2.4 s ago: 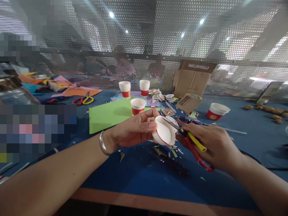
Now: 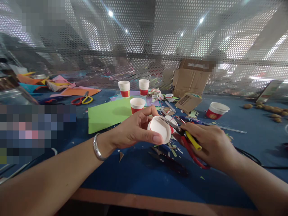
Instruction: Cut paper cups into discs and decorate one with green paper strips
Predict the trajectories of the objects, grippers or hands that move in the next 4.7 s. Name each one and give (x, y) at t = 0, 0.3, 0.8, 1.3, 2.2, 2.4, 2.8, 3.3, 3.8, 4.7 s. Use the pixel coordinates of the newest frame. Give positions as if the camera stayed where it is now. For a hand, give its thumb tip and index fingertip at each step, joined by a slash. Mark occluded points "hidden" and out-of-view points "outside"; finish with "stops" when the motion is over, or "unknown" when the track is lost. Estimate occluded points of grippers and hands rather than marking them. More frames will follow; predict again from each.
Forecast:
white paper cup base: (160, 130) (159, 132) (160, 124) (162, 126) (162, 129) (162, 130) (161, 132) (160, 133) stops
left hand: (165, 142)/(156, 124) (161, 140)/(157, 125) (161, 135)/(159, 120) (161, 137)/(160, 122) (158, 138)/(159, 124) (157, 137)/(160, 125) (155, 137)/(161, 126) (154, 140)/(160, 126) (151, 137)/(163, 125) (153, 132)/(164, 129)

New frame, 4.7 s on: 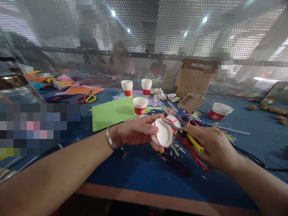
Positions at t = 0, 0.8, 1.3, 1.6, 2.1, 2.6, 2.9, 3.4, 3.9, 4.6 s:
large red and yellow scissors: (188, 140) (187, 139) (187, 139) (186, 138) (186, 137) (186, 136) (199, 124) (193, 124) (193, 127) (188, 142)
white paper cup base: (162, 133) (162, 132) (163, 131) (162, 130) (163, 129) (162, 129) (134, 135) stops
bottomless red and white paper cup: (173, 123) (173, 123) (173, 123) (173, 123) (173, 123) (173, 123) (173, 123) (173, 123) (171, 127) (168, 113)
left hand: (158, 130)/(167, 128) (159, 126)/(168, 134) (161, 127)/(170, 133) (160, 122)/(170, 133) (161, 124)/(171, 134) (162, 124)/(169, 130) (150, 118)/(155, 113) (160, 110)/(159, 106) (162, 124)/(166, 122) (155, 116)/(154, 113)
right hand: (189, 138)/(181, 136) (187, 136)/(181, 137) (188, 136)/(181, 136) (189, 136)/(180, 135) (188, 136)/(180, 135) (183, 132)/(181, 135) (185, 121)/(193, 127) (181, 124)/(185, 127) (181, 125)/(191, 132) (186, 142)/(181, 135)

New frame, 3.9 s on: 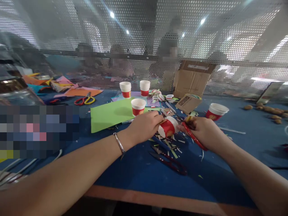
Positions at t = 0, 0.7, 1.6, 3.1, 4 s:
large red and yellow scissors: (189, 127) (184, 142) (181, 143) stops
bottomless red and white paper cup: (167, 127) (163, 114) hidden (217, 109) (213, 109)
red and white paper cup: (138, 107) (138, 107) (138, 107) (139, 102) (144, 97)
left hand: (159, 124)/(163, 122) (152, 117)/(151, 114) (153, 114)/(155, 110) (143, 100)/(135, 91) (142, 97)/(141, 96)
right hand: (178, 125)/(187, 132) (183, 142)/(178, 135) unknown

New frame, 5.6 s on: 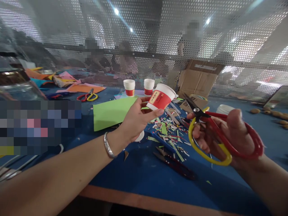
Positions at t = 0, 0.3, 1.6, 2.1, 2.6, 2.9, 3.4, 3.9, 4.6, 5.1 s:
large red and yellow scissors: (214, 129) (218, 127) (201, 139) (201, 138) (201, 138) (198, 139) (197, 141) (198, 137) (198, 140) (194, 139)
red and white paper cup: (161, 98) (160, 99) (171, 103) (172, 105) (173, 102) (172, 105) (173, 106) (180, 111) stops
left hand: (165, 110)/(154, 99) (165, 110)/(154, 100) (172, 119)/(160, 107) (170, 118)/(161, 108) (171, 115)/(159, 102) (171, 117)/(159, 107) (171, 121)/(162, 109) (178, 126)/(166, 113) (180, 126)/(168, 114) (177, 117)/(166, 115)
right hand: (235, 110)/(196, 122) (242, 103)/(192, 115) (179, 139)/(198, 150) (179, 134)/(183, 145) (178, 131)/(187, 147) (177, 132)/(186, 149) (177, 134)/(188, 151) (179, 128)/(190, 149) (175, 134)/(190, 153) (171, 136)/(188, 149)

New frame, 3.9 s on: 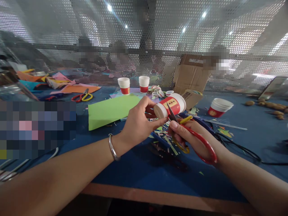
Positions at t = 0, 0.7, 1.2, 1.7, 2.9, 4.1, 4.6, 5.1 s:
left hand: (169, 121)/(157, 109) (170, 121)/(159, 110) (166, 113)/(158, 111) (164, 107)/(158, 110) (167, 116)/(160, 110) (167, 115)/(162, 109) (167, 121)/(163, 107) (166, 111)/(157, 110)
right hand: (169, 123)/(181, 143) (165, 129)/(181, 147) (162, 132)/(179, 143) (164, 131)/(180, 143) (163, 132)/(179, 144) (163, 131)/(177, 147) (165, 131)/(178, 146) (162, 132)/(175, 143)

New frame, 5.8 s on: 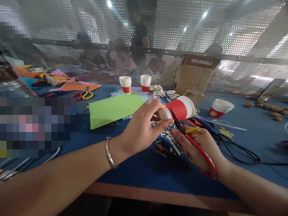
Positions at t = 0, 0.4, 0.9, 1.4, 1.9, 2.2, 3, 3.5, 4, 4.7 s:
left hand: (175, 121)/(170, 114) (172, 112)/(163, 108) (176, 121)/(165, 113) (174, 123)/(166, 114) (176, 124)/(171, 113) (174, 122)/(167, 109) (174, 117)/(165, 112) (175, 121)/(166, 113) (172, 122)/(170, 111) (171, 122)/(173, 111)
right hand: (169, 134)/(183, 147) (169, 133)/(187, 148) (169, 133)/(181, 146) (169, 134)/(185, 150) (169, 133)/(190, 154) (169, 132)/(188, 151) (169, 134)/(186, 149) stops

